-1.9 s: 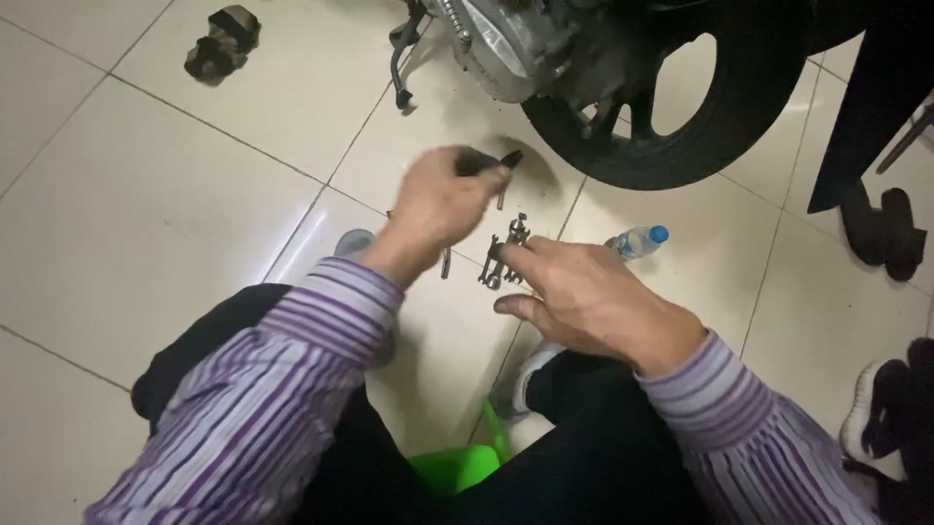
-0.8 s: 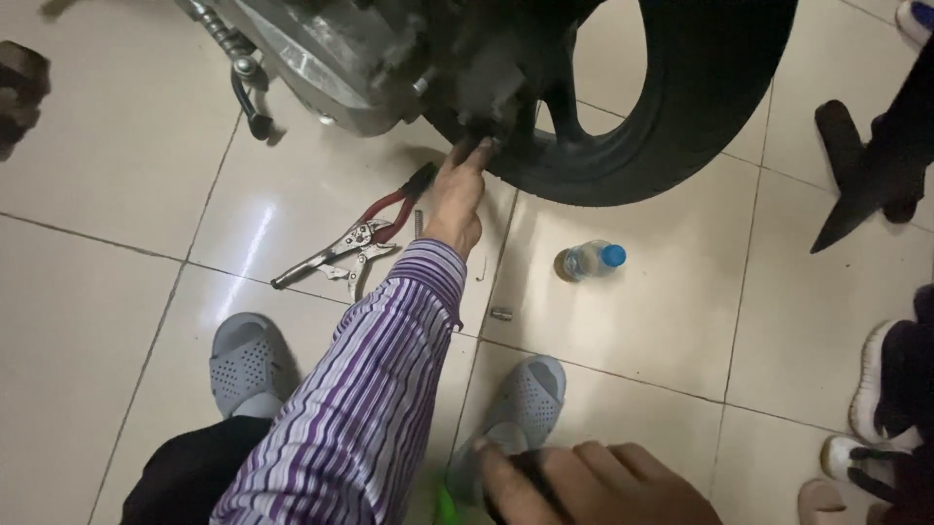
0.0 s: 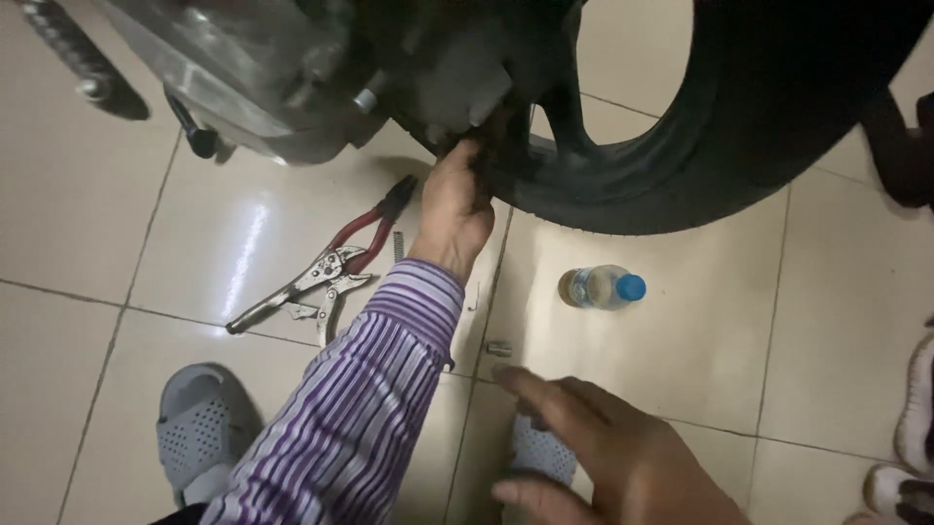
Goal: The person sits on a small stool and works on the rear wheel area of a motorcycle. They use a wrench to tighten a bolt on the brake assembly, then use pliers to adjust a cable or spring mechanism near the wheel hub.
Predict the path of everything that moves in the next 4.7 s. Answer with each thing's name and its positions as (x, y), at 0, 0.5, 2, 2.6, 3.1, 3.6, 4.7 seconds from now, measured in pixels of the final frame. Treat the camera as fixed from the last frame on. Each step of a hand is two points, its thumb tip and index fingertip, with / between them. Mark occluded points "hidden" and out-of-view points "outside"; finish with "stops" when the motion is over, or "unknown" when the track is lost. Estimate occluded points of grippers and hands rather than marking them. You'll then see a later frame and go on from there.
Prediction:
left hand: (483, 141)/(480, 133) (486, 139)/(488, 119) (477, 136)/(488, 114) (446, 132)/(457, 119) (472, 199)/(471, 182) outside/(582, 501) unknown
right hand: (495, 488)/(496, 376) (489, 433)/(499, 378) (494, 482)/(491, 416) (488, 510)/(492, 481) (550, 491)/(551, 425) outside outside

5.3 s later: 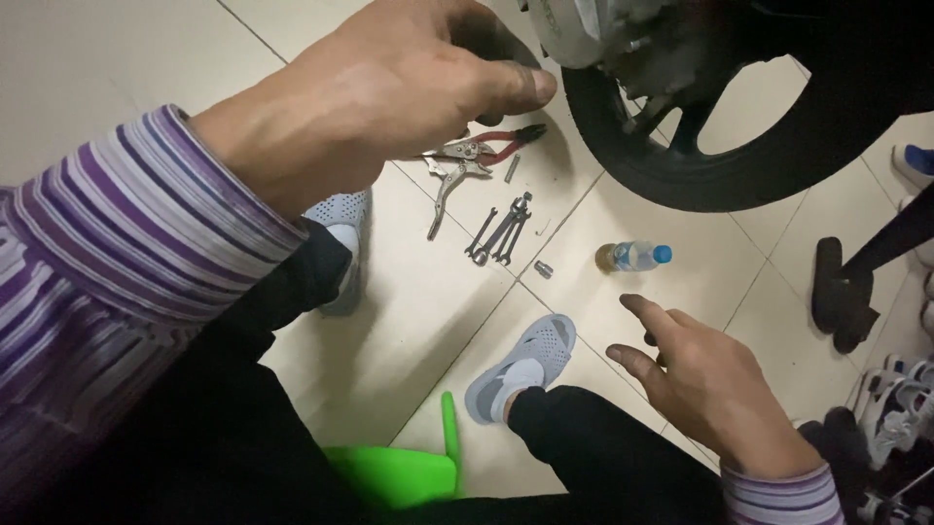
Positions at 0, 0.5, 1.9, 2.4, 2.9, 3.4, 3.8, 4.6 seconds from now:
left hand: (548, 81)/(541, 71) (562, 91)/(540, 93) (614, 134)/(559, 109) (615, 144)/(556, 112) (618, 148)/(557, 116) (618, 151)/(562, 125) (617, 160)/(564, 130) (618, 208)/(626, 152)
right hand: (615, 353)/(626, 300) (616, 347)/(630, 299) (630, 350)/(637, 310) (631, 350)/(637, 311) (630, 353)/(637, 313) (630, 357)/(635, 315) (629, 356)/(635, 317) (595, 379)/(609, 332)

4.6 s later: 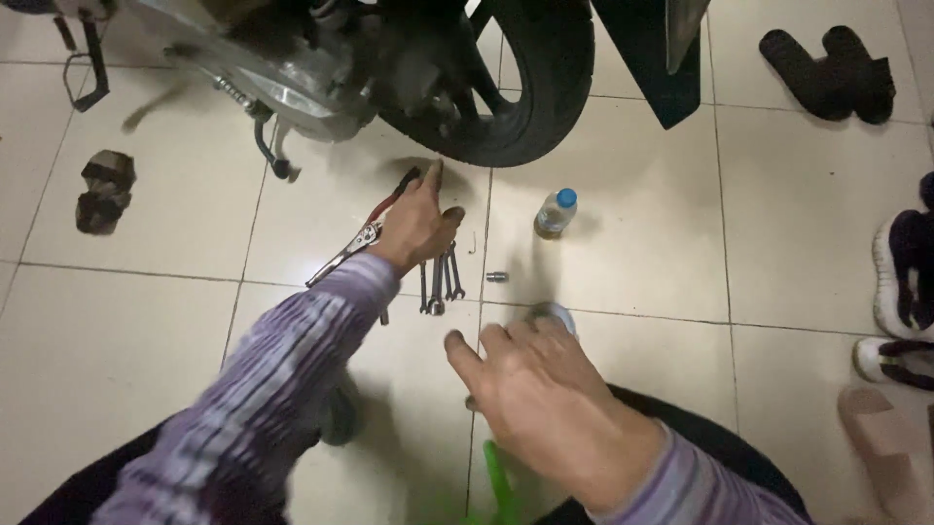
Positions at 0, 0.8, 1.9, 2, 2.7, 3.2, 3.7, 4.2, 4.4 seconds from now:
left hand: (457, 210)/(435, 162) (487, 139)/(441, 102) (447, 243)/(435, 223) (385, 282)/(378, 244) outside outside outside outside outside
right hand: (483, 387)/(461, 342) (495, 400)/(494, 363) (496, 425)/(469, 357) (490, 414)/(458, 349) (370, 343)/(350, 311) (245, 410)/(231, 376) (215, 428)/(169, 383) (163, 403)/(153, 392) (160, 401)/(152, 394)

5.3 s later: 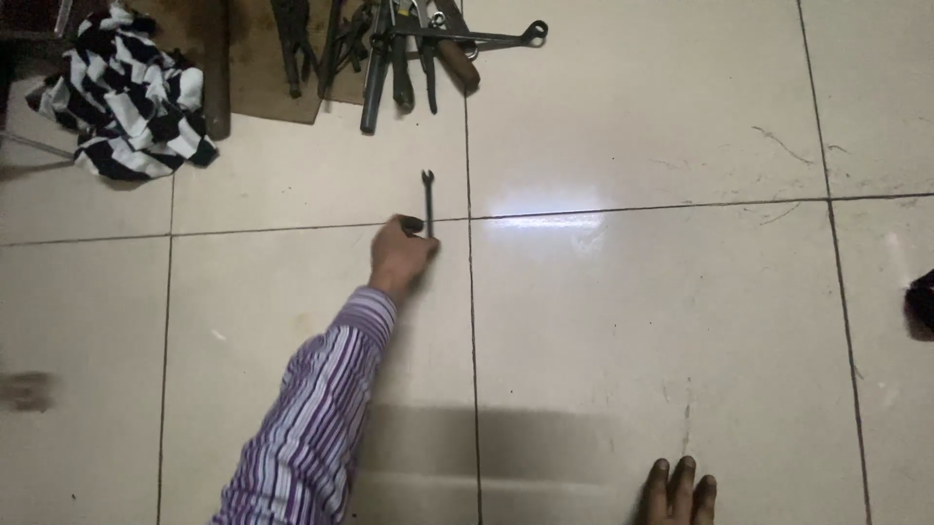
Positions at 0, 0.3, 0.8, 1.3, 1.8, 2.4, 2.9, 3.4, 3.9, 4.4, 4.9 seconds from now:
dark open-end wrench: (429, 206) (509, 308) (447, 317) (373, 266) (371, 263) (367, 260) (370, 258) (368, 258) (374, 261) (330, 268) (486, 491)
silver offset ring wrench: hidden hidden hidden outside outside outside (400, 17) (399, 39) (397, 64) (486, 422) hidden
long dark ring wrench: (489, 36) (489, 36) (489, 36) (489, 36) (489, 36) (508, 28) (469, 19) (458, 38) (458, 38) (458, 38) hidden
left hand: (433, 245)/(426, 232) (502, 365)/(509, 339) (423, 344)/(426, 343) (351, 290)/(346, 285) (356, 296)/(354, 292) (355, 293)/(349, 285) (356, 291)/(350, 284) (358, 294)/(350, 283) (362, 296)/(358, 289) (298, 305)/(303, 301) unknown
right hand: (662, 488)/(663, 463) outside/(664, 455) (649, 467)/(678, 410) (495, 185)/(525, 138) (428, 81)/(439, 25) (429, 60)/(430, 34) (397, 49)/(414, 65) (428, 75)/(441, 54) (390, 41)/(409, 67) (619, 432)/(595, 440) unknown

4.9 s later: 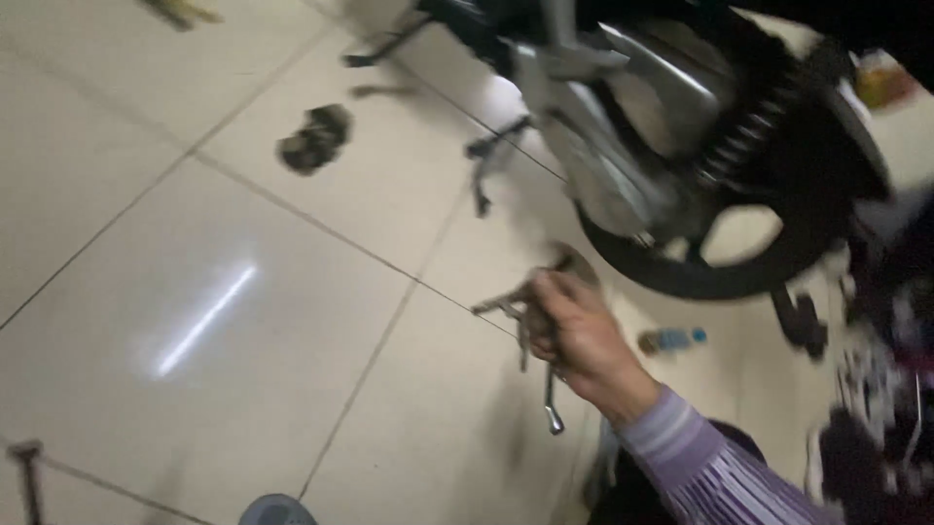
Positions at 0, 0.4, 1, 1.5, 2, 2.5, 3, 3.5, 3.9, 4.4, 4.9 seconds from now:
dark open-end wrench: (152, 453) (367, 308) (686, 327) (597, 276) (637, 214) (633, 234) (672, 232) (687, 235) (646, 266) (635, 250) (629, 253)
silver offset ring wrench: (550, 386) (576, 346) (727, 325) (610, 302) (652, 231) (694, 241) (744, 253) (719, 255) (749, 286) (710, 291) (663, 272)
right hand: (531, 276)/(535, 294) (545, 360)/(518, 310) (693, 300)/(671, 302) (589, 284)/(581, 290) (631, 231)/(627, 239) (629, 266)/(620, 262) (695, 250)/(686, 252) (687, 263)/(673, 265) (667, 280)/(649, 273) (681, 225)/(649, 244) (669, 231)/(629, 240)

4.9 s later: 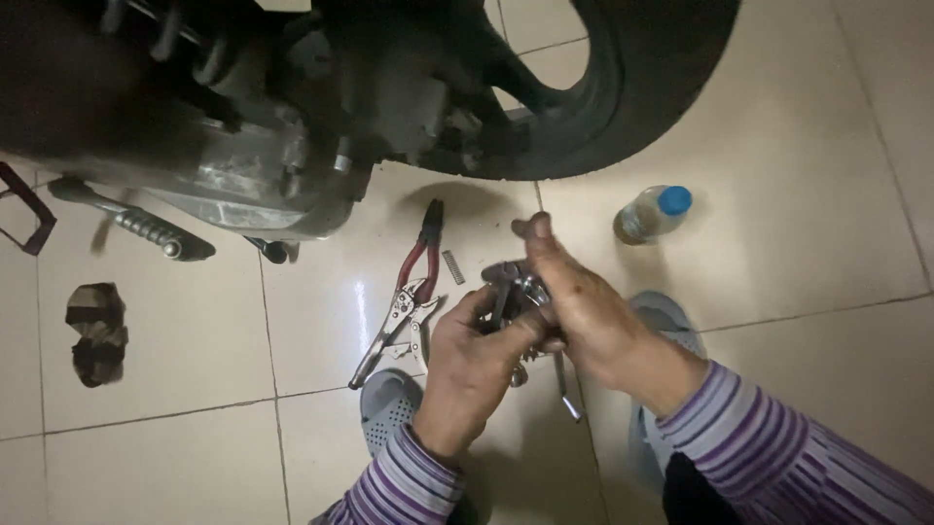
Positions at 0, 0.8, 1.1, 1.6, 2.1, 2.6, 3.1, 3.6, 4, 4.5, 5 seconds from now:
dark open-end wrench: (501, 299) (480, 277) (462, 220) (455, 185) (437, 204) (456, 226) (483, 257) (509, 192) (482, 190) (477, 176) (469, 160)
silver offset ring wrench: (559, 367) (535, 342) (499, 221) (490, 198) (480, 208) (559, 339) (547, 305) (547, 305) (547, 305) (547, 305) hidden
left hand: (544, 312)/(543, 312) (505, 288)/(507, 283) (506, 209)/(496, 218) (463, 178)/(478, 187) (439, 210)/(454, 205) (455, 227)/(458, 223) (483, 271)/(479, 253) (456, 153)/(465, 148) (455, 155)/(459, 163) (453, 155)/(457, 162) (450, 152)/(445, 167)
right hand: (544, 223)/(511, 226) (497, 288)/(509, 241) (501, 258)/(498, 223) (478, 132)/(477, 145) (487, 147)/(490, 158) (547, 287)/(550, 274) (489, 261)/(486, 272) (508, 216)/(504, 200) (483, 209)/(483, 197) (478, 203)/(476, 194) (475, 179)/(459, 196)

